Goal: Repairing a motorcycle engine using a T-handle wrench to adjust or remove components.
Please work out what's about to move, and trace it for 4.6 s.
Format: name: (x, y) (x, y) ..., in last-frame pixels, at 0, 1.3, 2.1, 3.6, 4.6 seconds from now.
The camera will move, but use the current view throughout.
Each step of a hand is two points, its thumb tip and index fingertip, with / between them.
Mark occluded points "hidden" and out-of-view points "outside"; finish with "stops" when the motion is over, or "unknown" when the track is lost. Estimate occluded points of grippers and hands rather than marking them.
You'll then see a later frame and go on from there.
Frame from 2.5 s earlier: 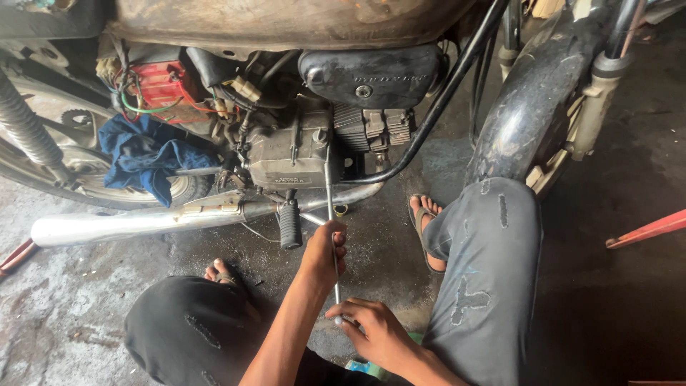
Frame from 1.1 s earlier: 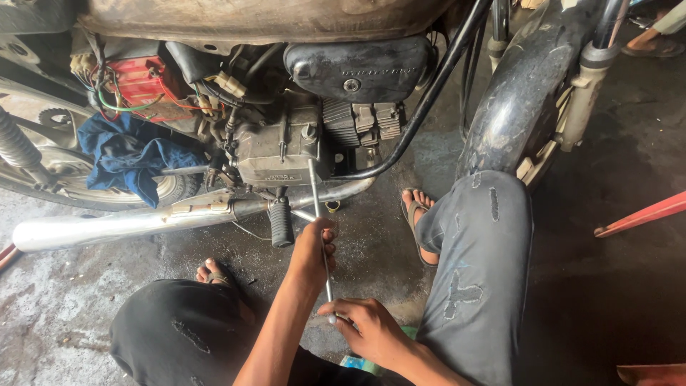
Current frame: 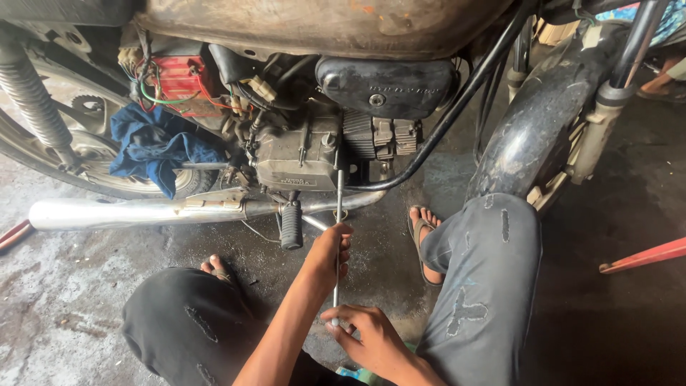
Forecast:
long steel T-handle wrench: (338, 248) (336, 245) (337, 248) (320, 245) (317, 245)
left hand: (348, 229)/(347, 236) (346, 226)/(345, 233) (347, 217)/(343, 229) (332, 212)/(328, 218) (330, 212)/(326, 217)
right hand: (329, 327)/(325, 318) (333, 325)/(326, 315) (345, 333)/(333, 318) (335, 328)/(321, 316) (336, 326)/(320, 314)

